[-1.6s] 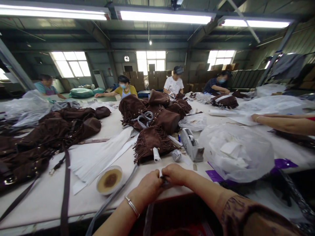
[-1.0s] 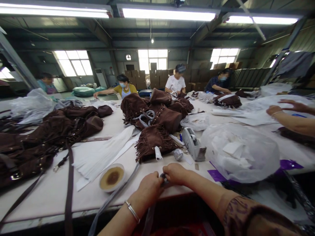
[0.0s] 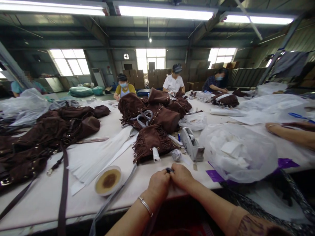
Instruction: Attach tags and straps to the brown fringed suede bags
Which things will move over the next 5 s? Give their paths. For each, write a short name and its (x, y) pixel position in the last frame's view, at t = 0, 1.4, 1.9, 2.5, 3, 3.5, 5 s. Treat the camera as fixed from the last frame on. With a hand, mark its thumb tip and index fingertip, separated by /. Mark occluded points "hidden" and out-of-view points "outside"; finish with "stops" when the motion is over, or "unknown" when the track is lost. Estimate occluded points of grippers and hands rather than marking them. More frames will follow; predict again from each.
left hand: (168, 179)/(169, 179) (162, 185)/(165, 184) (163, 182)/(165, 183) (163, 180)/(165, 177) (165, 181)/(165, 182) (171, 184)/(169, 180) (166, 184)/(169, 182)

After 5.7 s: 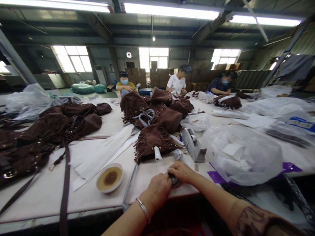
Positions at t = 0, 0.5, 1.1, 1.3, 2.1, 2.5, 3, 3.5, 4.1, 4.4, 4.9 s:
left hand: (168, 186)/(171, 185) (166, 187)/(170, 184) (173, 193)/(172, 179) (158, 195)/(162, 195) (147, 189)/(146, 186) (135, 165)/(137, 167) (135, 164)/(136, 167) (137, 160)/(139, 163) (179, 199)/(176, 191) (167, 185)/(167, 185) (172, 184)/(173, 183)
right hand: (169, 169)/(172, 178) (171, 175)/(168, 173) (173, 171)/(173, 172) (173, 172)/(173, 172) (176, 175)/(176, 175) (176, 175)/(176, 175) (176, 175)/(176, 175) (176, 175)/(176, 175) (176, 175)/(176, 175) (176, 176)/(176, 176) (175, 174)/(177, 174)

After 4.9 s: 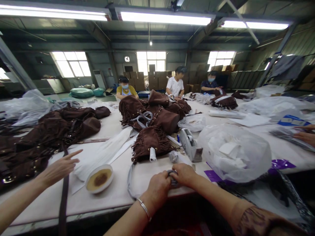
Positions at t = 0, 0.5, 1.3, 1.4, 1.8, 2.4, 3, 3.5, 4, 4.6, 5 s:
plastic-wrapped bag strap: (173, 178) (167, 182) (162, 179) (161, 178) (159, 181) (157, 183) stops
left hand: (170, 183)/(170, 183) (163, 192)/(163, 185) (158, 190)/(157, 185) (159, 186)/(159, 183) (157, 194)/(158, 186) (136, 176)/(140, 176) (135, 168)/(134, 170) (136, 162)/(137, 163) (130, 170)/(135, 168) (136, 165)/(132, 171) (136, 164)/(133, 164)
right hand: (172, 173)/(175, 173) (167, 177)/(167, 179) (160, 177)/(161, 176) (159, 174)/(162, 173) (158, 177)/(160, 176) stops

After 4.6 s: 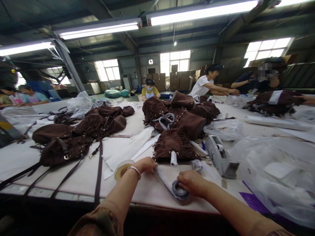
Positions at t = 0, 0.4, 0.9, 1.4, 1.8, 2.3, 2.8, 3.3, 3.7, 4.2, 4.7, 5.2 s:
plastic-wrapped bag strap: (180, 190) (180, 191) (180, 191) (179, 190) (179, 190) (181, 190) (181, 189) (181, 190) (178, 187) (178, 186) (174, 172) (169, 168)
brown cardboard strip: hidden hidden hidden hidden hidden hidden hidden hidden hidden hidden (199, 182) (178, 181)
left hand: (157, 166)/(154, 171) (157, 164)/(154, 164) (160, 164)/(156, 163) (154, 163)/(153, 166) (156, 167)/(152, 169) (177, 196)/(180, 190) (176, 193)/(180, 191) (175, 191)/(180, 190) (172, 191)/(175, 192) (173, 192)/(176, 191) (172, 180)/(173, 183) (167, 176)/(169, 179)
right hand: (180, 185)/(181, 184) (180, 185)/(181, 184) (180, 185)/(181, 185) (181, 185)/(181, 184) (181, 185)/(182, 184) (181, 185)/(181, 183) (180, 184)/(182, 183) (180, 184)/(182, 182) (206, 173)/(205, 176) (212, 172)/(209, 174) (206, 190)/(209, 202) (183, 186)/(185, 195)

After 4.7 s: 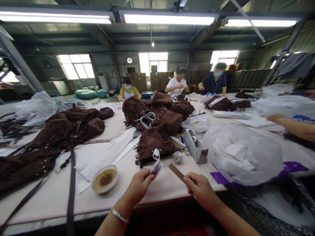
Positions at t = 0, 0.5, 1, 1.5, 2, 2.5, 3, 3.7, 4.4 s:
plastic-wrapped bag strap: (156, 168) (150, 166) (155, 171) (159, 172) (157, 170) (162, 180) (165, 182) stops
brown cardboard strip: (178, 173) (160, 176) (158, 173) (158, 174) (163, 182) hidden hidden hidden hidden
left hand: (154, 176)/(156, 179) (149, 173)/(152, 176) (154, 180)/(155, 182) (156, 180)/(157, 185) (155, 179)/(153, 184) (166, 191)/(164, 192) (168, 193)/(168, 192) (168, 193)/(168, 193) (165, 192)/(166, 195)
right hand: (184, 178)/(187, 188) (165, 180)/(167, 187) (159, 175)/(158, 178) (161, 176)/(160, 181) (166, 191)/(163, 178) (168, 185)/(165, 191) (169, 188)/(166, 188) (168, 189)/(168, 194) (165, 196)/(168, 196)

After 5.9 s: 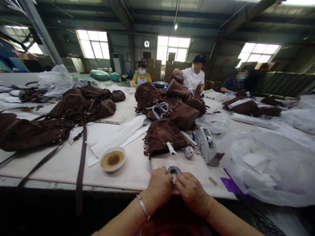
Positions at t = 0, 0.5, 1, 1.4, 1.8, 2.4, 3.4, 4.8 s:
plastic-wrapped bag strap: (173, 174) (175, 175) (175, 174) (175, 173) (174, 174) (175, 173) (171, 163) (162, 156)
left hand: (172, 183)/(171, 183) (173, 184)/(171, 184) (177, 183)/(173, 183) (174, 182)/(172, 182) (172, 180)/(171, 180) (172, 182)/(171, 181) (170, 173)/(171, 172) (160, 162)/(161, 167)
right hand: (176, 184)/(177, 189) (184, 196)/(174, 183) (189, 202)/(178, 191) (231, 152)/(224, 153) (216, 144)/(217, 148) (219, 157)/(218, 161) (175, 170)/(177, 181) (160, 162)/(162, 167)

